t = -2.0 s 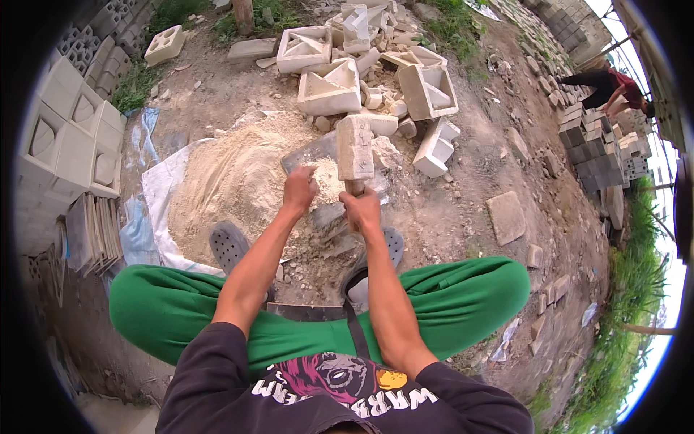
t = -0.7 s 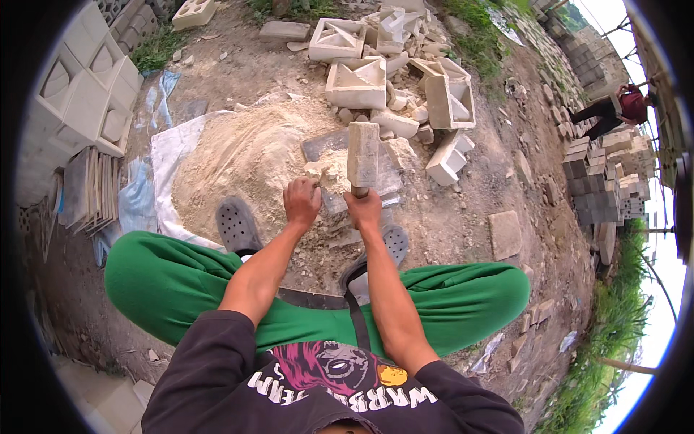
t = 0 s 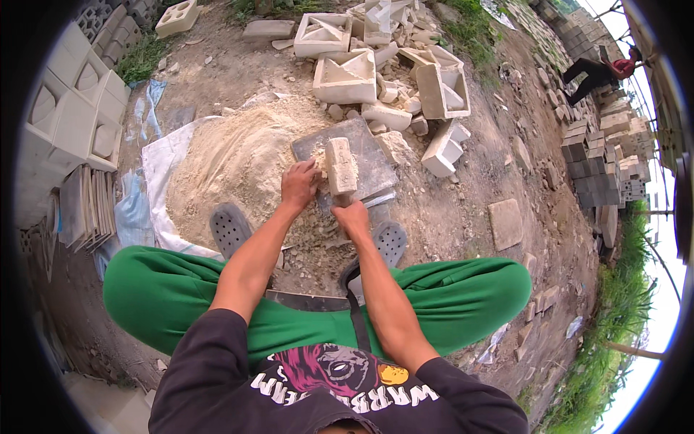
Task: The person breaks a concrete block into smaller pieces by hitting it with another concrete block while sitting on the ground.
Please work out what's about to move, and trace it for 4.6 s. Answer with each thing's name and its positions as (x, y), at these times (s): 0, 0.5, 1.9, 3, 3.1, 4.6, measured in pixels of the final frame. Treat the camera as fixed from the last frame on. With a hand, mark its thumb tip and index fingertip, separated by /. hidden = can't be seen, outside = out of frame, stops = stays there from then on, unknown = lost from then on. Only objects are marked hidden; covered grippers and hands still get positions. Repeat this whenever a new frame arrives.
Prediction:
block-headed wooden mallet: (340, 167) (362, 154) (355, 138) (360, 134) (361, 131) (359, 153)
right hand: (335, 205)/(343, 205) (348, 196)/(356, 197) (341, 183)/(351, 183) (345, 178)/(353, 179) (344, 179)/(352, 181) (343, 196)/(350, 204)

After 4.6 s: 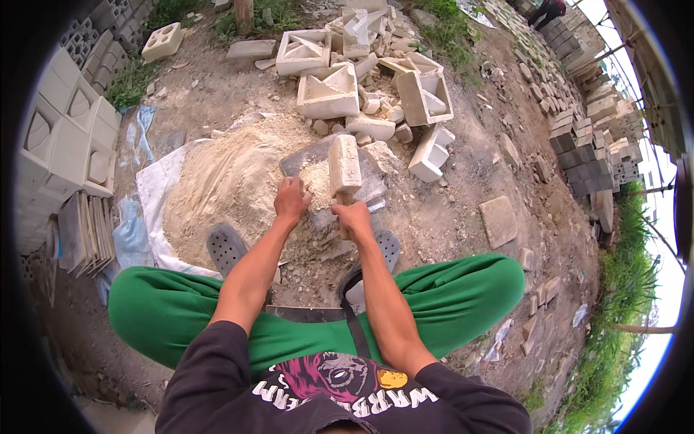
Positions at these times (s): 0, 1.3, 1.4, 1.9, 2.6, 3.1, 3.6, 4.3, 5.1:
block-headed wooden mallet: (344, 166) (330, 182) (333, 173) (336, 171) (333, 163) (331, 165) (329, 168) (333, 157) (324, 178)
right hand: (332, 209)/(340, 216) (326, 219)/(335, 217) (327, 215)/(335, 215) (327, 213)/(336, 214) (329, 209)/(338, 210) (329, 209)/(337, 211) (328, 210)/(336, 213) (322, 202)/(331, 203) (326, 219)/(338, 220)

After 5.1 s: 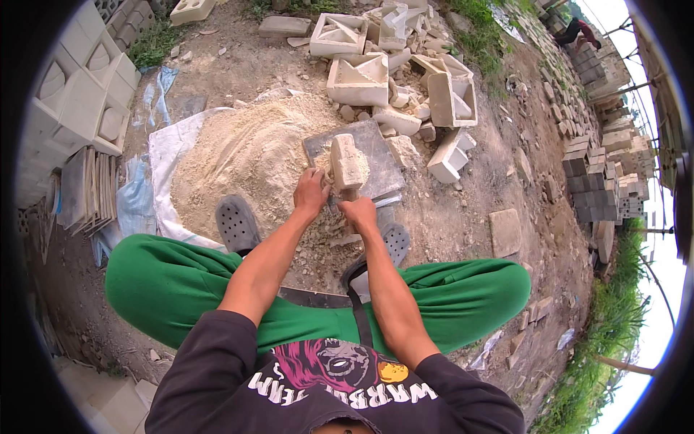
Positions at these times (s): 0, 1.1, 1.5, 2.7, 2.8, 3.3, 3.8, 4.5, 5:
block-headed wooden mallet: (346, 164) (356, 151) (371, 141) (381, 166) (383, 172) (376, 173) (379, 137) (364, 155) (398, 165)
small pale concrete fragment: (325, 179) (327, 183) (326, 184) (317, 158) (321, 140) (330, 154) (324, 174) (327, 179) (334, 176)
left hand: (328, 186)/(322, 172) (332, 188)/(325, 173) (332, 189)/(325, 175) (320, 163)/(316, 146) (317, 151)/(318, 135) (320, 161)/(336, 150) (327, 180)/(324, 163) (330, 184)/(327, 168) (332, 185)/(327, 169)
right hand: (343, 205)/(353, 208) (344, 190)/(351, 193) (352, 186)/(359, 189) (362, 203)/(371, 208) (364, 207)/(372, 214) (361, 209)/(365, 216) (360, 179)/(365, 184) (351, 192)/(359, 195) (372, 201)/(379, 208)

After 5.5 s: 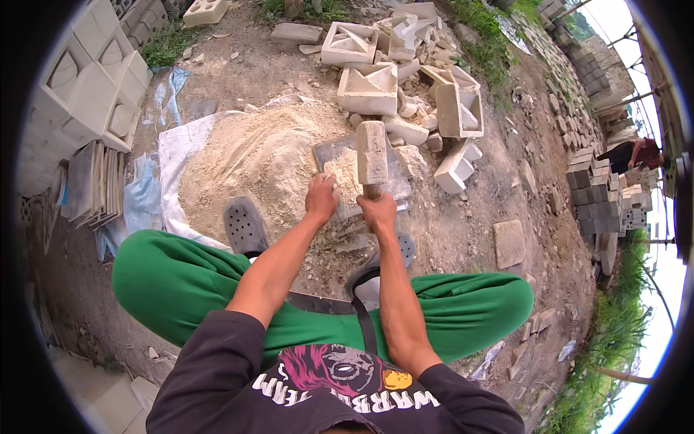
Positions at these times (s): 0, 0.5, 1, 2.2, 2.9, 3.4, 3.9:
block-headed wooden mallet: (372, 154) (359, 164) (364, 164) (385, 154) (386, 146) (385, 144) (396, 142)
right hand: (360, 199)/(366, 200) (355, 207)/(363, 211) (353, 205)/(361, 209) (366, 195)/(371, 198) (362, 189)/(369, 193) (365, 188)/(371, 191) (373, 186)/(378, 189)

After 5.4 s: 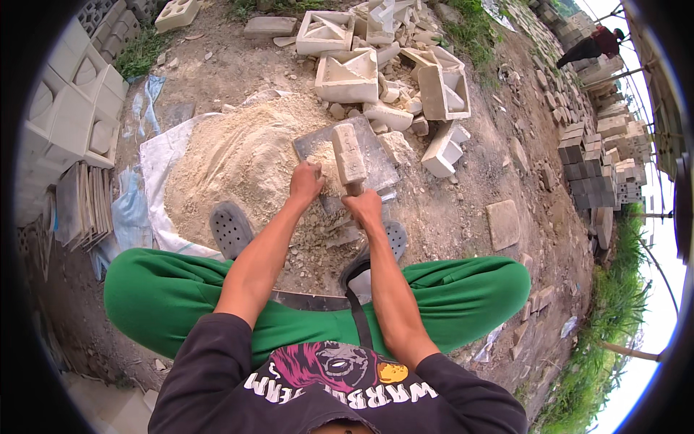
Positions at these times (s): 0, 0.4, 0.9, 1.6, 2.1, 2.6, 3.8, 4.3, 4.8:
block-headed wooden mallet: (348, 155) (342, 164) (365, 157) (357, 149) (368, 135) (368, 136) (353, 160) (356, 152) (353, 141)
left hand: (323, 180)/(320, 169) (325, 179)/(322, 168) (324, 183)/(314, 161) (323, 180)/(317, 168) (322, 179)/(318, 172) (322, 180)/(315, 170) (328, 175)/(316, 173) (321, 166)/(315, 175) (314, 166)/(314, 170)
right hand: (345, 198)/(353, 200) (342, 204)/(350, 204) (349, 198)/(356, 206) (338, 189)/(348, 186) (344, 179)/(352, 181) (349, 178)/(354, 183) (338, 200)/(343, 204) (339, 194)/(347, 196) (338, 186)/(345, 187)

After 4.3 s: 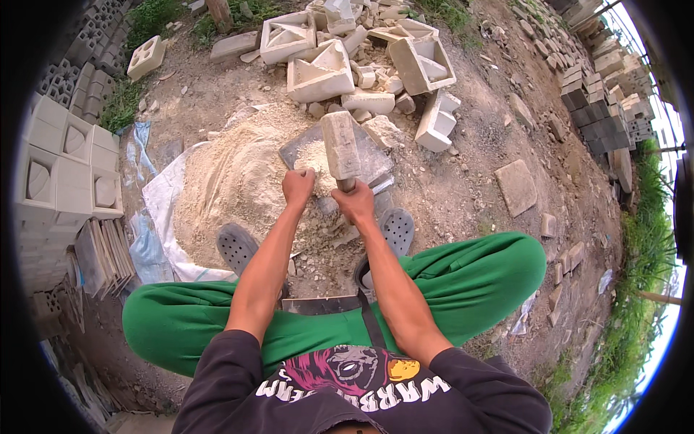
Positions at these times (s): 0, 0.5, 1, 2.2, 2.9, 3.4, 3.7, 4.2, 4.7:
block-headed wooden mallet: (340, 146) (334, 137) (330, 144) (337, 144) (325, 167) (357, 150) (360, 146) (317, 153) (328, 138)
small pale concrete fragment: (307, 174) (306, 176) (305, 177) (304, 166) (279, 183) (281, 185) (282, 187) (284, 189) (284, 192)
left hand: (311, 168)/(309, 179) (307, 169)/(308, 173) (307, 169)/(308, 175) (305, 171)/(303, 162) (280, 185)/(275, 178) (296, 178)/(292, 173) (312, 170)/(309, 166) (294, 195)/(284, 183) (292, 200)/(284, 185)
right hand: (333, 192)/(343, 192) (328, 185)/(337, 184) (326, 190)/(336, 189) (328, 191)/(340, 189) (329, 206)/(341, 204) (351, 193)/(357, 198) (351, 192)/(359, 195) (322, 191)/(332, 190) (326, 185)/(335, 185)

